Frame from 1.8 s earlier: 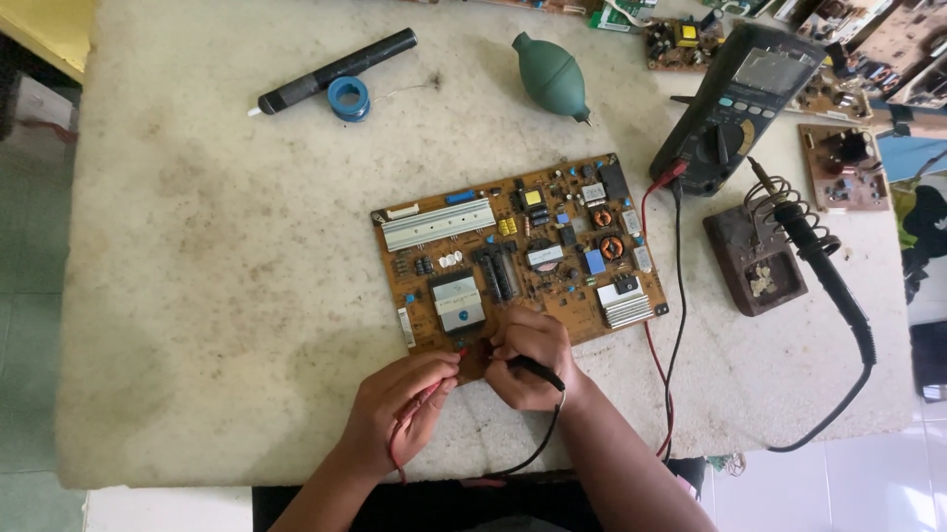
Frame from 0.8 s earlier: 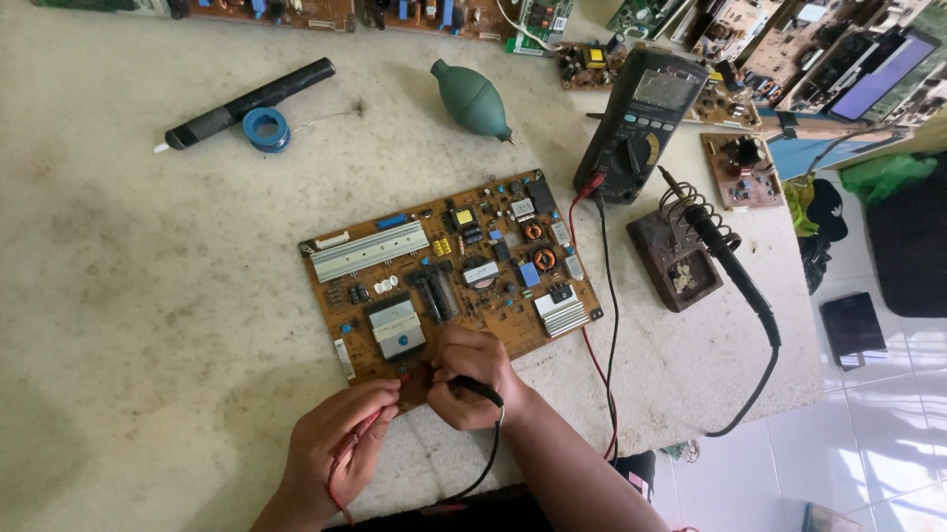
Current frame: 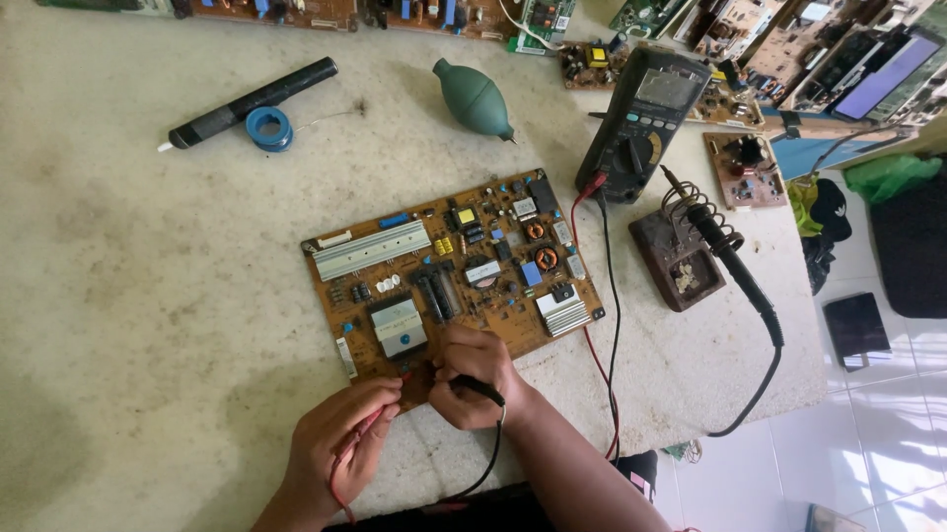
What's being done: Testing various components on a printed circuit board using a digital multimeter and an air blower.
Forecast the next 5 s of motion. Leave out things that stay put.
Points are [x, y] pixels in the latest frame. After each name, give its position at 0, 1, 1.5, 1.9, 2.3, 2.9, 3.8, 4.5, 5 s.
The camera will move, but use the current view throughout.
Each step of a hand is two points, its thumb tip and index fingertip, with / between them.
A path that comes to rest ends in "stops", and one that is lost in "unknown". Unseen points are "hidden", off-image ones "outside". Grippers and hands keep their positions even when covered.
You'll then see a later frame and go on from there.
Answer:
right hand: [450, 376]/[459, 383] [455, 388]/[462, 396] [448, 384]/[454, 393] [447, 384]/[458, 393] [449, 384]/[456, 393] [451, 388]/[457, 394] stops

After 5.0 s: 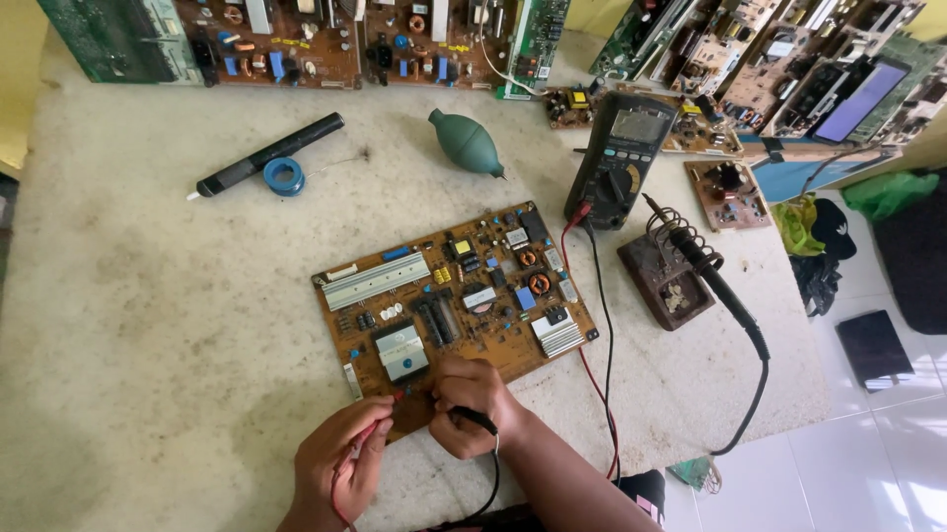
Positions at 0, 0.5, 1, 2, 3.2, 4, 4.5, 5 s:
red multimeter probe: [367, 430] [357, 429] [335, 438] hidden [265, 438] [289, 416] stops
black multimeter probe: [468, 414] [482, 407] [555, 431] [549, 408] [539, 415] [533, 419] stops
left hand: [385, 424]/[392, 409] [371, 428]/[376, 409] [356, 425]/[360, 411] unknown
right hand: [454, 411]/[459, 412] [455, 407]/[453, 408] [544, 379]/[532, 383] [537, 370]/[528, 373] [534, 375]/[524, 375] [555, 429]/[550, 381] [507, 257]/[505, 222] [443, 165]/[474, 111]

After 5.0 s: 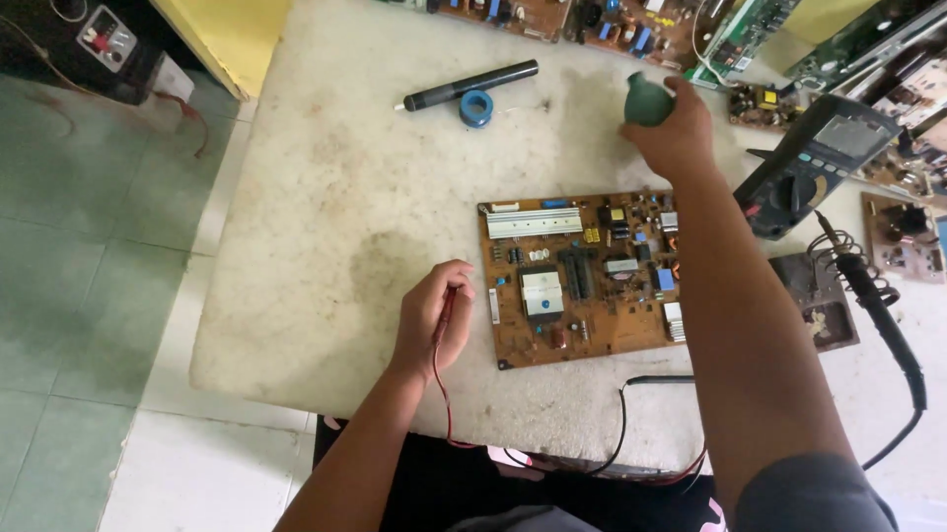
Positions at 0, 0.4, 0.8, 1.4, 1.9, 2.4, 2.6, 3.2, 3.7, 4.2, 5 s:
green rubber air blower: [650, 106] [647, 270] [592, 315] [579, 318] [759, 314] [703, 173] [667, 146] [698, 136] stops
red multimeter probe: [445, 312] [445, 313] [448, 309] [447, 309] [444, 311] [442, 314] [443, 311] [439, 311] [435, 307] [431, 337] [490, 348]
black multimeter probe: [661, 380] [661, 380] [661, 380] [661, 380] [661, 380] [661, 380] [661, 380] [661, 380] [655, 377] [700, 393] [627, 368]
left hand: [465, 289]/[473, 274] [465, 287]/[474, 275] [466, 286]/[476, 279] [467, 286]/[476, 279] [467, 285]/[478, 282] [465, 286]/[476, 282] [463, 287]/[474, 285] [463, 285]/[473, 280] [460, 285]/[468, 279] [466, 328]/[479, 302] [518, 340]/[535, 313]
right hand: [621, 128]/[668, 82] [640, 303]/[650, 231] [608, 304]/[589, 289] [593, 309]/[580, 292] [756, 338]/[792, 297] [692, 204]/[706, 152] [679, 180]/[654, 128] [696, 178]/[710, 149] [674, 393]/[660, 362] [697, 375]/[693, 384] [614, 373]/[615, 363]

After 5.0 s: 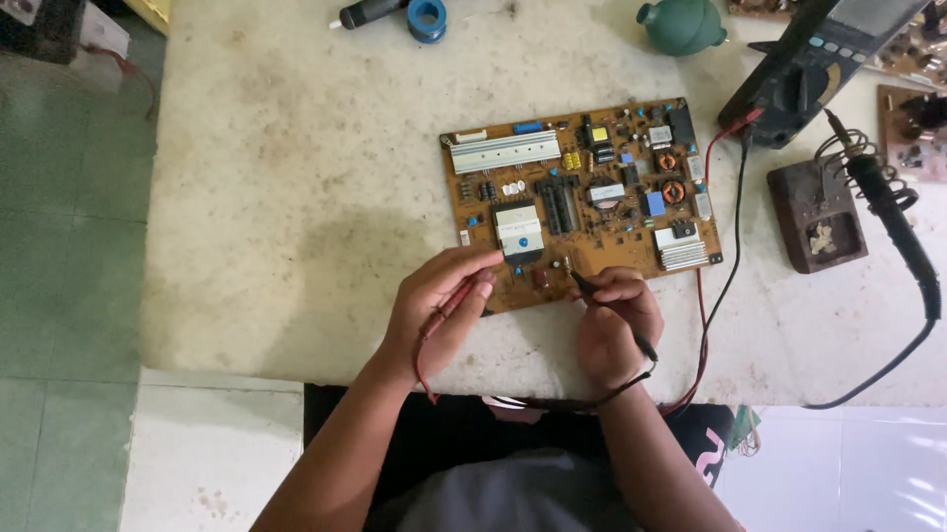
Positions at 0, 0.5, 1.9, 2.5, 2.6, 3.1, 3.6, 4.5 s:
red multimeter probe: [454, 299] [451, 297] [523, 241] [526, 243] [525, 243] [526, 243] [526, 246] [523, 250]
black multimeter probe: [607, 307] [658, 306] [619, 324] stops
left hand: [485, 288]/[501, 256] [483, 299]/[484, 278] [544, 255]/[538, 245] [548, 256]/[542, 246] [548, 256]/[542, 247] [549, 255]/[545, 246] [548, 259]/[544, 250] [545, 263]/[539, 259]
right hand: [597, 312]/[598, 302] [632, 298]/[655, 300] [597, 310]/[606, 318] [594, 309]/[605, 317] [594, 309]/[604, 317] [594, 307]/[605, 317] [592, 309]/[604, 319] [593, 311]/[611, 324]

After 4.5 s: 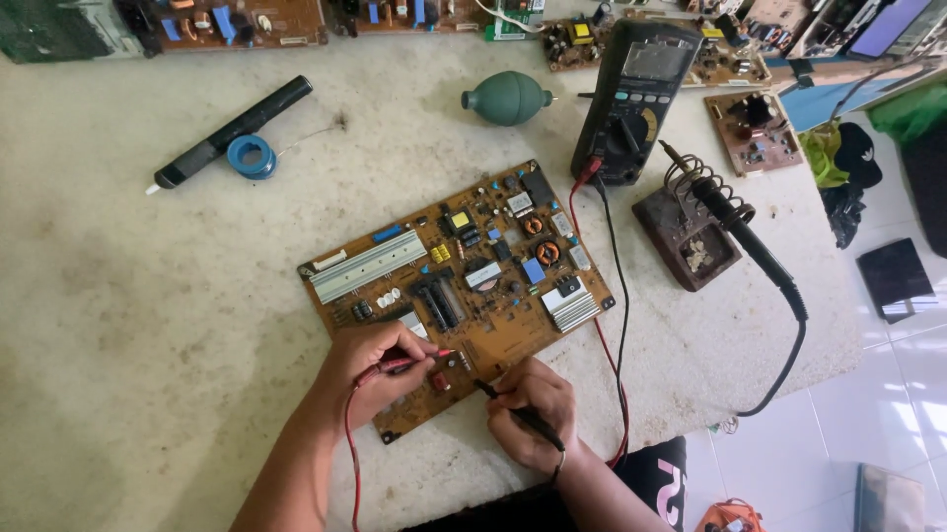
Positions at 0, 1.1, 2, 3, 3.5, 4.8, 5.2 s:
red multimeter probe: [405, 361] [408, 358] [409, 357] [407, 370] [420, 387] stops
black multimeter probe: [522, 412] [524, 410] [525, 410] [526, 411] [527, 409] [524, 355] [517, 378]
left hand: [433, 366]/[424, 365] [436, 365]/[425, 363] [437, 365]/[426, 362] [434, 374]/[427, 373] [445, 390]/[443, 393] stops
right hand: [492, 402]/[511, 414] [495, 398]/[515, 411] [497, 397]/[515, 409] [499, 399]/[516, 409] [500, 398]/[513, 408] [495, 351]/[511, 358] [490, 372]/[503, 379]

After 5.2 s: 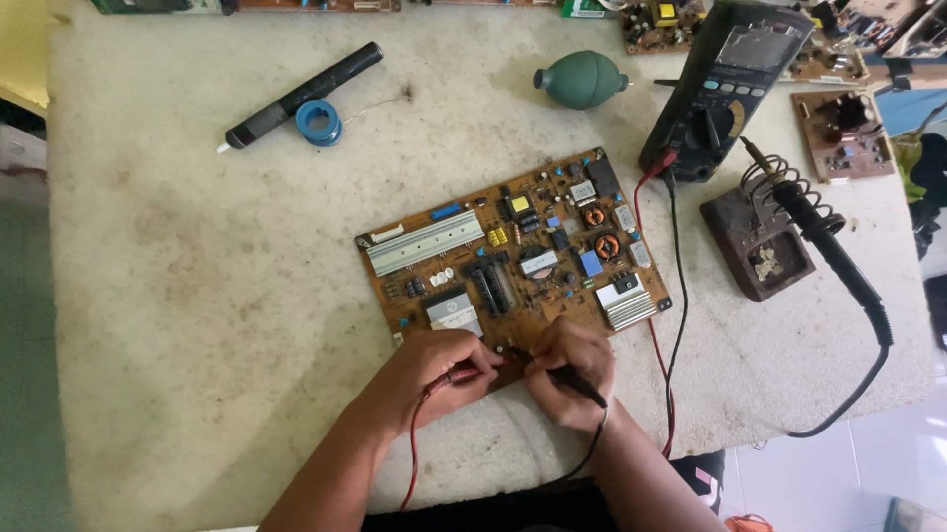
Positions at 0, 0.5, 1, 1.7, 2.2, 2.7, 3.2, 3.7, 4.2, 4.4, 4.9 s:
red multimeter probe: [463, 374] [467, 373] [465, 373] [465, 374] [466, 374] [466, 373] [466, 373] [469, 373] [396, 315] [390, 315] [377, 322]
black multimeter probe: [565, 375] [549, 409] [538, 409] [537, 411] [536, 411] [536, 410] [539, 410] stops
left hand: [498, 382]/[490, 378] [497, 381]/[489, 380] [496, 382]/[486, 380] [496, 379]/[485, 380] [496, 379]/[487, 381] [497, 380]/[488, 381] [500, 378]/[488, 381] [500, 379]/[489, 381] [423, 313]/[410, 317] [416, 309]/[403, 316] [402, 313]/[392, 321]
right hand: [537, 366]/[550, 375] [521, 374]/[532, 387] [514, 371]/[530, 391] [512, 375]/[531, 395] [518, 376]/[540, 396] stops

